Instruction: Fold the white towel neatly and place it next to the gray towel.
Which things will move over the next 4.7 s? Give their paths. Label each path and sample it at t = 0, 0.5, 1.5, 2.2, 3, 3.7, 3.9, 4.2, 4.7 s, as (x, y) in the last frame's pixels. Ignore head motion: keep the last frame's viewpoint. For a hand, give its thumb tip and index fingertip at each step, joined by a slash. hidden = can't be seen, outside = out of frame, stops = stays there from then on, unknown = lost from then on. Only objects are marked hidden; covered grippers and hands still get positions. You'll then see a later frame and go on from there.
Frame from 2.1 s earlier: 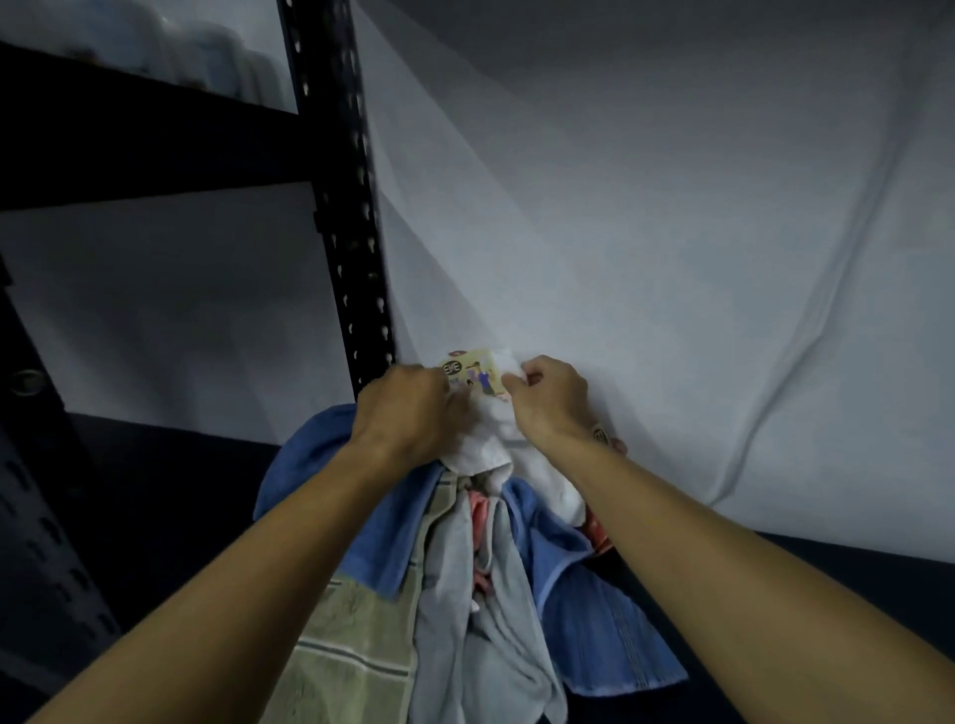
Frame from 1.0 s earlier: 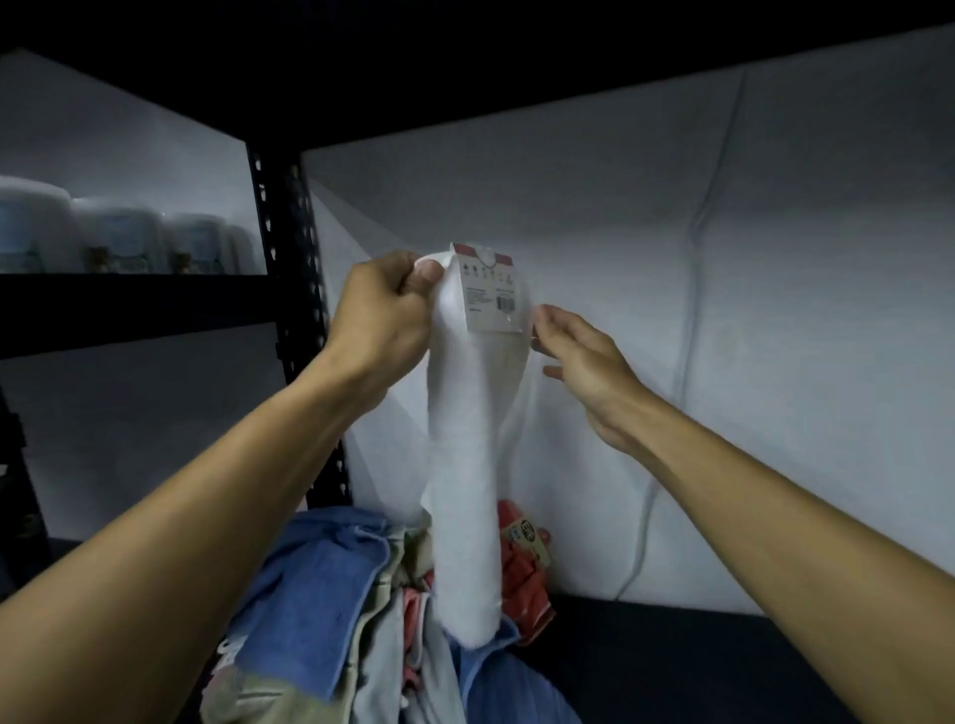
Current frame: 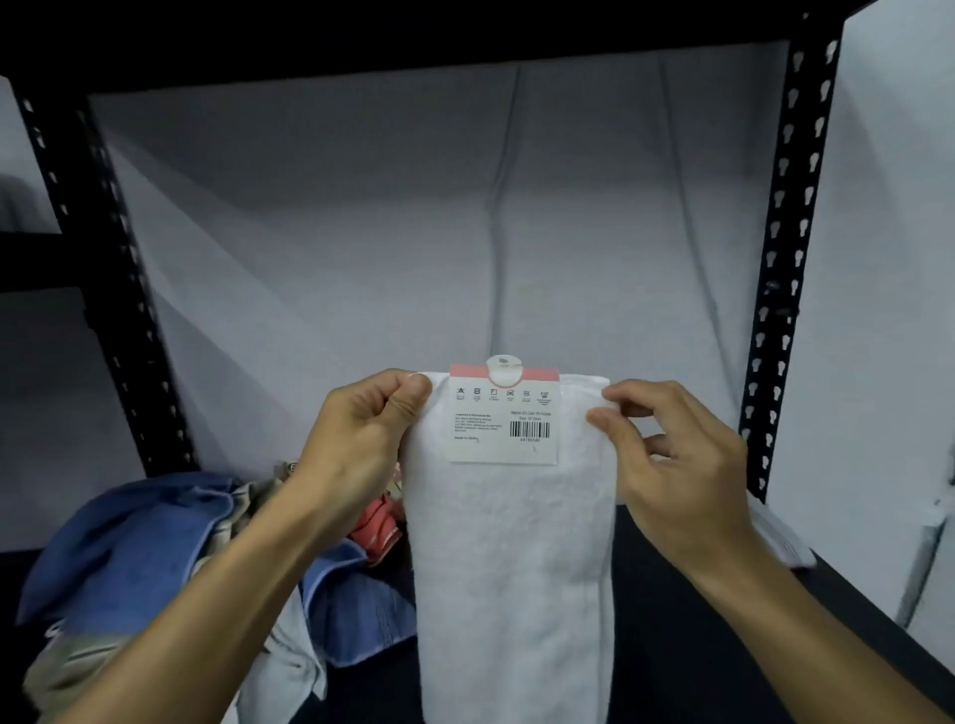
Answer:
white face towel: (512, 552) (474, 520) (570, 520) (518, 513) (541, 596) (543, 619) (542, 614) (545, 625) (545, 625)
left hand: (426, 372)/(446, 415) (406, 334)/(425, 365) (438, 406)/(433, 388) (408, 368)/(415, 343) (474, 476)/(463, 472) (467, 501)/(459, 501) (476, 514)/(452, 496) (519, 618)/(508, 570) (534, 700)/(525, 629)
right hand: (601, 409)/(607, 392) (598, 367)/(589, 371) (600, 325)/(604, 328) (609, 358)/(616, 356) (572, 471)/(570, 478) (564, 487)/(568, 474) (564, 509)/(569, 491) (558, 619)/(560, 581) (621, 677)/(615, 620)

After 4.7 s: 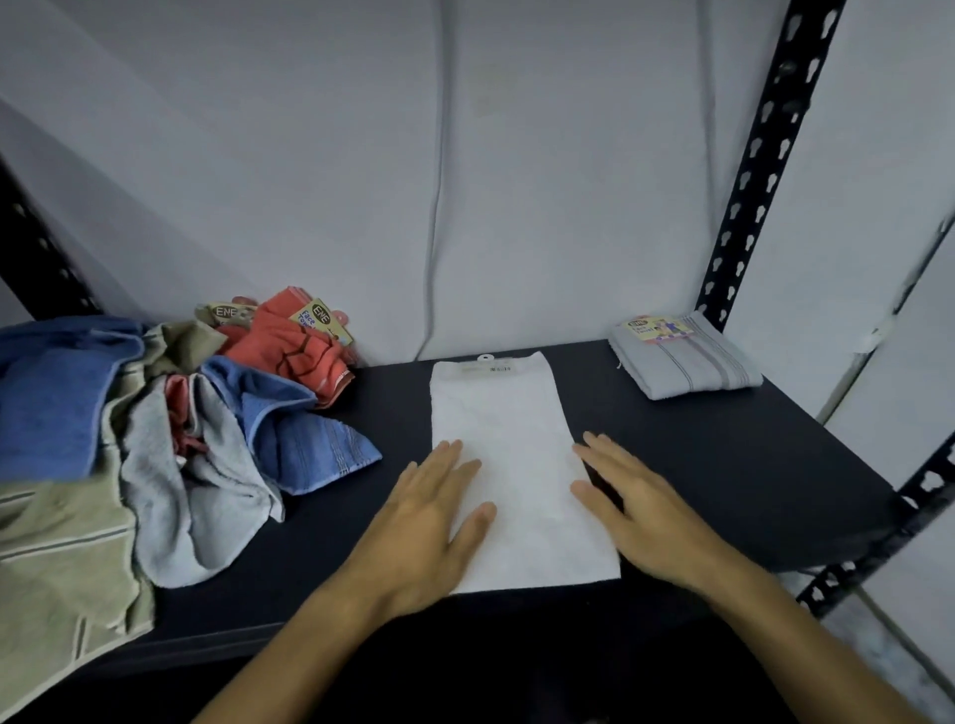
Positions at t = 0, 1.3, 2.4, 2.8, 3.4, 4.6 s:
left hand: (489, 507)/(481, 450) (539, 559)/(557, 542) (555, 543)/(540, 522) (488, 535)/(478, 469) (458, 574)/(461, 569) (448, 591)/(447, 585)
right hand: (573, 483)/(569, 438) (601, 540)/(635, 454) (608, 466)/(591, 447) (527, 449)/(519, 415) (524, 446)/(515, 409) (583, 580)/(566, 560)

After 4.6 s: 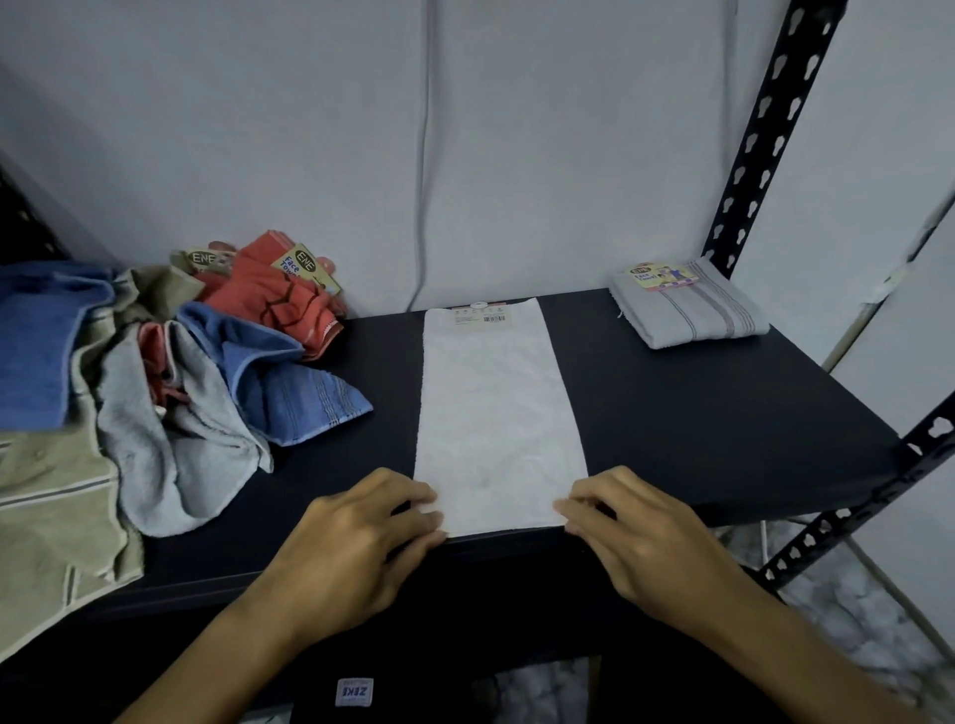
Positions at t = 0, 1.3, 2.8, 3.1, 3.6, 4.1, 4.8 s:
white face towel: (495, 411) (513, 467) (481, 383) (493, 286) (498, 423) (495, 427) (510, 435)
left hand: (439, 537)/(440, 532) (416, 388)/(427, 398) (424, 310)/(413, 306) (425, 315)/(420, 299) (432, 501)/(440, 488) (484, 392)/(474, 347) (474, 408)/(457, 371)
right hand: (577, 526)/(561, 507) (580, 397)/(568, 405) (539, 321)/(537, 318) (570, 295)/(568, 283) (573, 485)/(567, 476) (501, 391)/(502, 354) (496, 401)/(487, 361)

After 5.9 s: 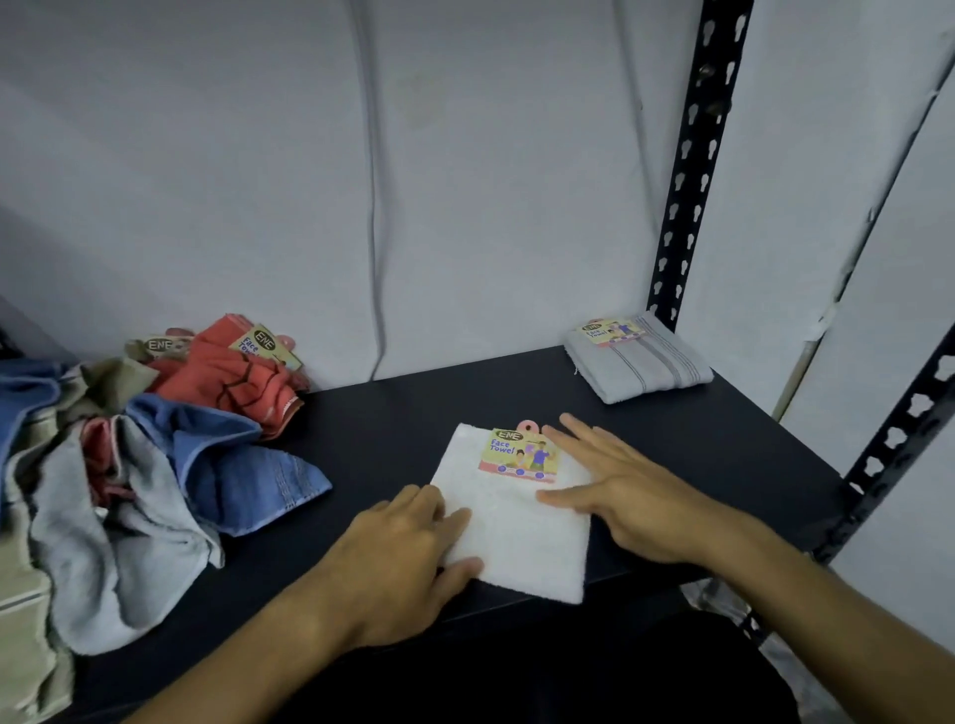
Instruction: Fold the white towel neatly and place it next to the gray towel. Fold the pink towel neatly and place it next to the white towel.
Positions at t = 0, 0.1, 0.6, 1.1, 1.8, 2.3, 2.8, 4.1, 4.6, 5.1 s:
white face towel: (515, 508) (524, 506) (529, 495) (680, 467) (714, 451) (723, 444) stops
pink face towel: (231, 378) (231, 378) (231, 378) (231, 378) (231, 378) (231, 378) (231, 378) (249, 374) (258, 384) (230, 324)
left hand: (481, 560)/(471, 511) (506, 575)/(474, 548) (530, 565)/(511, 459) (707, 526)/(655, 439) (736, 506)/(683, 423) (743, 498)/(680, 421) (618, 490)/(600, 425) (135, 447)/(135, 416) (137, 448)/(131, 417) (39, 381)/(89, 372)
right hand: (585, 491)/(526, 487) (594, 481)/(534, 478) (539, 533)/(542, 459) (719, 480)/(690, 428) (739, 459)/(721, 409) (739, 451)/(719, 403) (646, 428)/(630, 384) (258, 360)/(250, 351) (229, 342)/(232, 328) (234, 207)/(200, 186)

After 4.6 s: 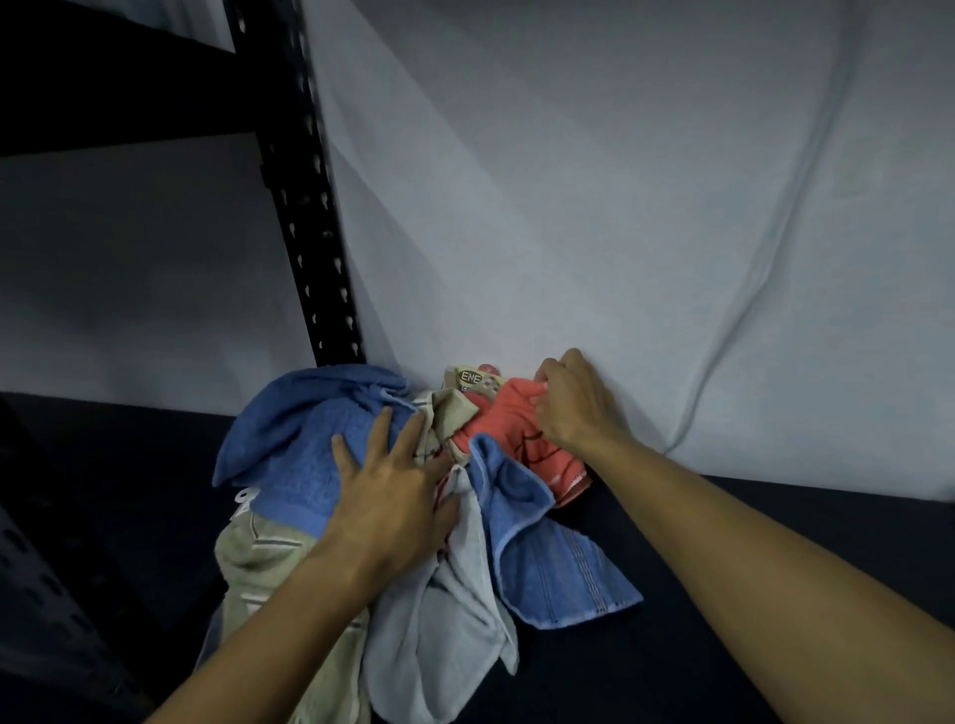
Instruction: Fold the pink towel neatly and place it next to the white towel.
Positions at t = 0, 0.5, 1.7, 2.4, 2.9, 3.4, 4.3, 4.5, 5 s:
pink face towel: (525, 433) (549, 376) outside (894, 670) (795, 655) (839, 657) (874, 692) (895, 683) (896, 693)
left hand: (461, 486)/(451, 448) (442, 410)/(442, 399) outside (806, 479)/(802, 504) (725, 534)/(731, 524) (763, 687)/(728, 675) (728, 701)/(706, 667) (716, 688)/(703, 664) (842, 703)/(809, 673)
right hand: (539, 392)/(541, 378) (636, 266)/(612, 241) outside outside/(944, 458) (883, 581)/(896, 522) outside outside outside outside

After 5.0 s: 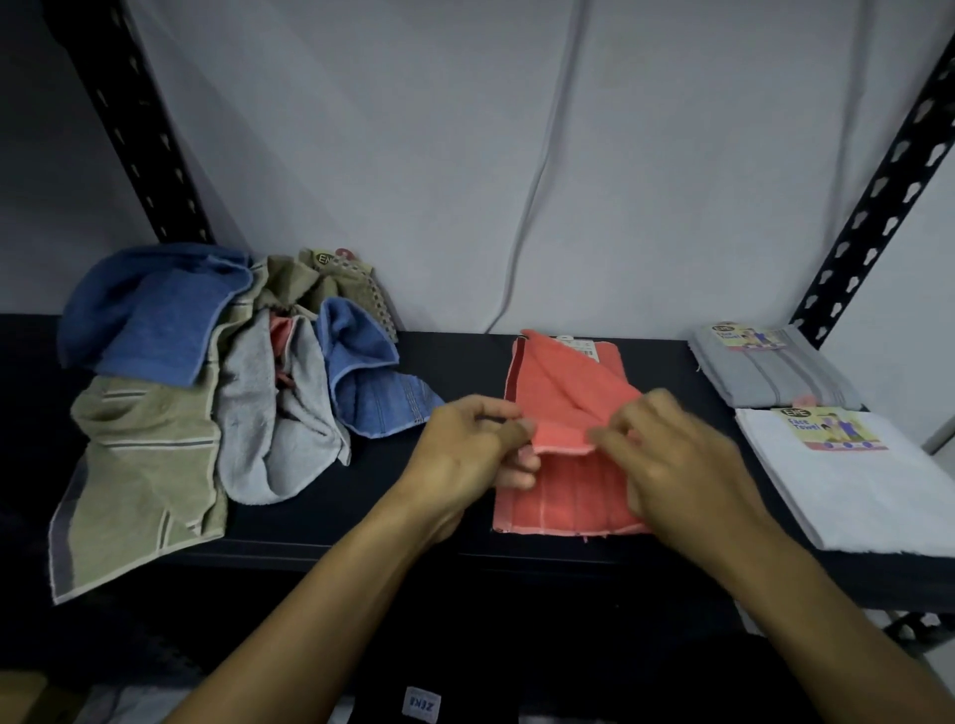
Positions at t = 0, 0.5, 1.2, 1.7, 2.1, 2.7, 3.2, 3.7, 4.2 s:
pink face towel: (575, 425) (599, 429) (597, 410) (601, 414) (602, 422) (608, 431) stops
left hand: (532, 427)/(523, 419) (519, 504)/(518, 466) (524, 483)/(526, 431) (531, 492)/(530, 439) (551, 507)/(541, 453) (541, 526)/(526, 435) (542, 527)/(524, 432) (526, 439)/(524, 398) (534, 393)/(515, 358)
right hand: (646, 452)/(605, 438) (561, 520)/(533, 459) (590, 444)/(577, 454) (600, 458)/(581, 455) (601, 485)/(571, 475) (596, 507)/(561, 491) (581, 527)/(557, 509) (567, 512)/(552, 486) (551, 520)/(541, 484)

